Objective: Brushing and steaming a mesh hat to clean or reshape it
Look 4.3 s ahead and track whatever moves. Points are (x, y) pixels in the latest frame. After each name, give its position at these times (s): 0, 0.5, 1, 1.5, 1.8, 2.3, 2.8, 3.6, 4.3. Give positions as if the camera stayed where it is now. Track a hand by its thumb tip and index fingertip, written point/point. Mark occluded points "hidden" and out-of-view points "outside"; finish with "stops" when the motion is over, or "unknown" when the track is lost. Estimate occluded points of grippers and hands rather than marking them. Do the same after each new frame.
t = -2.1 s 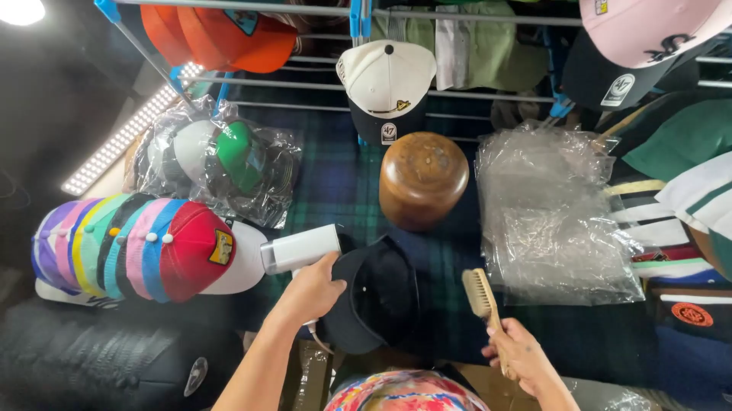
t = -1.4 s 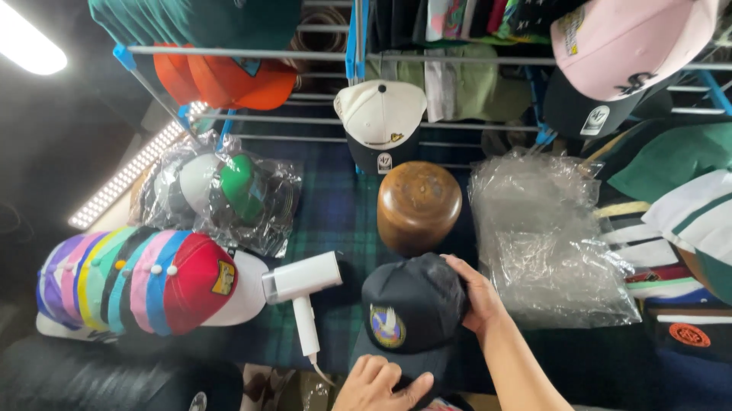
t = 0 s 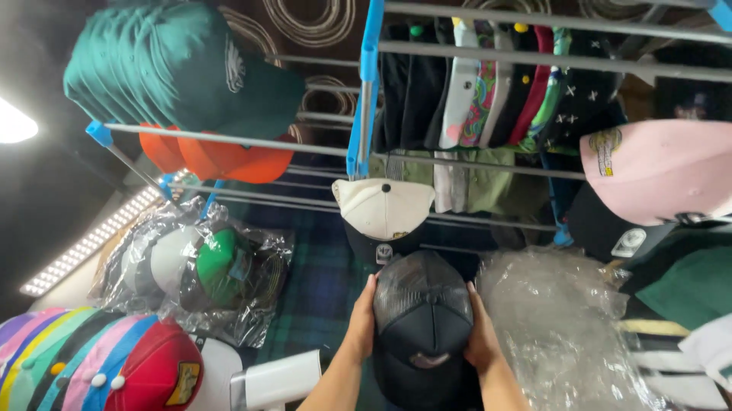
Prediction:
black mesh cap: (423, 325) outside outside outside outside stops
wooden hat block: (422, 295) (411, 390) hidden hidden hidden hidden hidden hidden hidden
wooden brush: hidden hidden outside outside outside outside (449, 346) (419, 410) (455, 366)
left hand: (372, 275)/(391, 271) (354, 369)/(375, 358) outside outside outside outside outside outside outside
right hand: (469, 286)/(450, 287) (472, 388)/(450, 367) outside outside outside outside (479, 389)/(462, 358) outside (478, 401)/(473, 373)

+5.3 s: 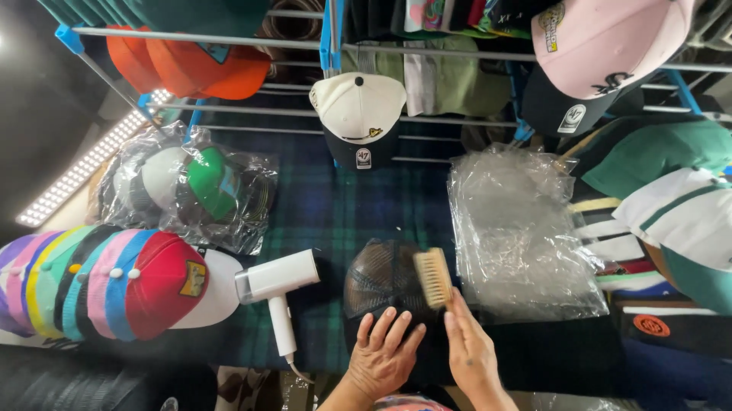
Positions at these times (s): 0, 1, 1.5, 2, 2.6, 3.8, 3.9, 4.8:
wooden brush: (436, 284) (458, 261) (381, 280) (385, 231) (334, 279) (374, 281) (336, 299) (343, 266)
left hand: (412, 346)/(424, 328) (425, 344)/(421, 327) (369, 297)/(348, 328) (373, 224)/(359, 241) (316, 295)/(314, 294) (369, 312)/(356, 324) (338, 325)/(332, 336) (326, 276)/(325, 283)
right hand: (450, 317)/(453, 292) (467, 298)/(472, 275) (399, 334)/(400, 319) (399, 332)/(398, 319) (402, 327)/(399, 319) (410, 314)/(416, 284) (409, 315)/(414, 283) (408, 317)/(420, 285)

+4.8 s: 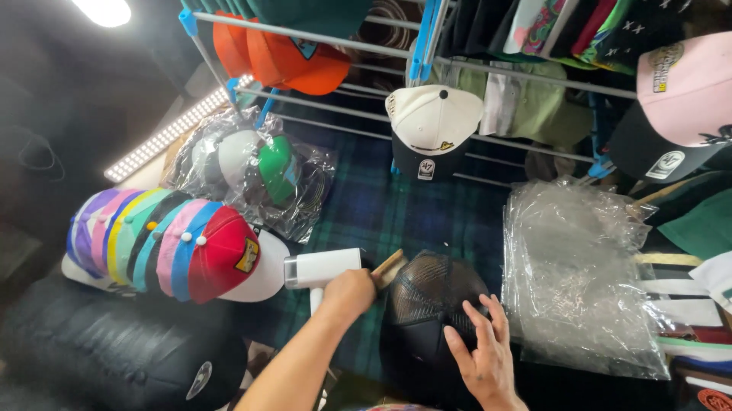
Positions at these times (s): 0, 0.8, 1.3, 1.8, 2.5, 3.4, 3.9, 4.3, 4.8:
wooden brush: (385, 271) (452, 263) (412, 235) (455, 312) (450, 250) (434, 287) (381, 313) (374, 316) (406, 319)
left hand: (369, 278)/(366, 284) (432, 267)/(415, 271) (394, 241)/(386, 248) (431, 315)/(405, 308) (433, 247)/(418, 257) (416, 309)/(398, 315) (378, 340)/(376, 358) (367, 344)/(366, 354) (429, 355)/(432, 358)
right hand: (449, 335)/(466, 305) (451, 340)/(468, 318) (448, 344)/(455, 328) (450, 347)/(455, 329) (452, 345)/(458, 329) (452, 341)/(458, 328) (453, 340)/(459, 327) (452, 342)/(458, 326) (439, 366)/(435, 322)

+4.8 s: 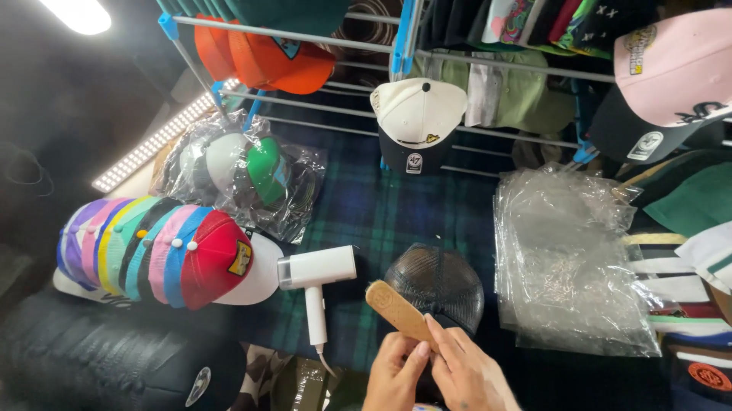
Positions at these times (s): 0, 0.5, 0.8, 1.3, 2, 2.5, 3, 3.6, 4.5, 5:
wooden brush: (400, 313) (428, 293) (451, 276) (435, 267) (442, 298) (486, 275) (490, 322) (482, 330) (481, 268) (480, 333)
left hand: (424, 347)/(428, 350) (441, 354)/(448, 347) (454, 350)/(467, 343) (452, 357)/(468, 344) (445, 355)/(450, 339) (395, 355)/(379, 324) stops
right hand: (435, 357)/(429, 314) (461, 325)/(456, 293) (478, 316)/(480, 281) (465, 291)/(460, 268) (463, 335)/(473, 310) (505, 298)/(493, 305) (497, 354)/(486, 357) (491, 352)/(475, 366) (499, 287)/(489, 311) (490, 374)/(485, 370)

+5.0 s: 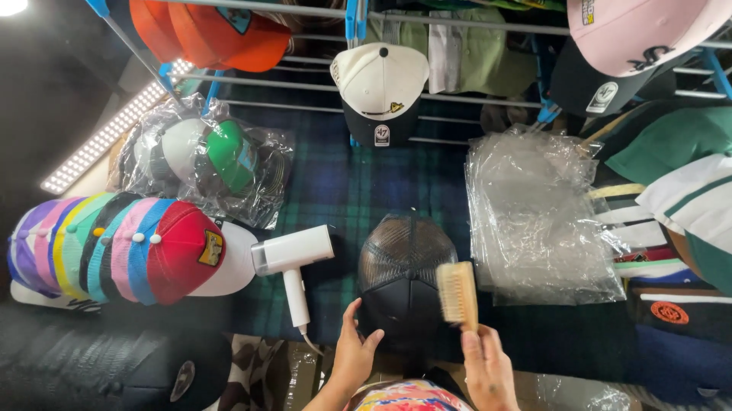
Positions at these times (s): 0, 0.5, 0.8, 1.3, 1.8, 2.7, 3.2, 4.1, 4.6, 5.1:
wooden brush: (460, 298) (384, 324) (367, 328) (435, 348) (405, 355) (408, 315) (507, 296) (465, 292) (463, 260) (420, 243)
left hand: (379, 332)/(360, 302) (330, 317)/(359, 320) (322, 318)/(350, 330) (366, 314)/(369, 326) (365, 315)/(363, 332) (365, 315)/(369, 328) (365, 315)/(371, 327) (422, 314)/(411, 286) (424, 317)/(413, 286) (410, 263)/(395, 241)
right hand: (470, 335)/(467, 332) (406, 349)/(414, 338) (389, 352)/(399, 348) (458, 374)/(464, 364) (433, 370)/(439, 366) (426, 348)/(441, 359) (501, 326)/(504, 346) (471, 315)/(464, 317) (473, 276)/(470, 276) (429, 307)/(433, 286)

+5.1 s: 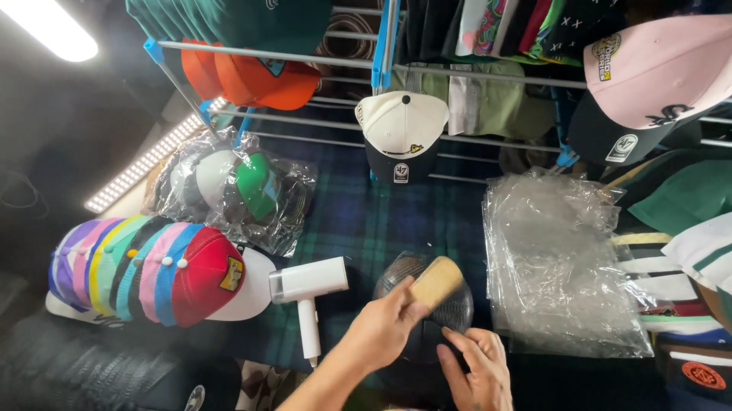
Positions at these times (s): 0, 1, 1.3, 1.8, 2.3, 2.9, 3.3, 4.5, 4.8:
wooden brush: (433, 287) (358, 328) (471, 360) (491, 345) (510, 363) stops
white handheld steamer: (309, 287) (309, 287) (309, 287) (312, 279) (375, 244) (460, 266) (428, 263) (432, 241) (353, 233)
left hand: (423, 304)/(409, 280) (357, 342)/(363, 341) (446, 387)/(442, 372) (321, 301)/(316, 308) (356, 283)/(347, 251) (416, 278)/(414, 261) (380, 279)/(383, 262) (407, 251)/(392, 245) (330, 262)/(335, 255)
right hand: (441, 350)/(446, 328) (421, 371)/(425, 360) (450, 405)/(458, 356) (503, 371)/(516, 334) (432, 341)/(441, 324) (419, 330)/(424, 321) (416, 330)/(422, 321) (419, 330)/(424, 321) (420, 314)/(437, 279)

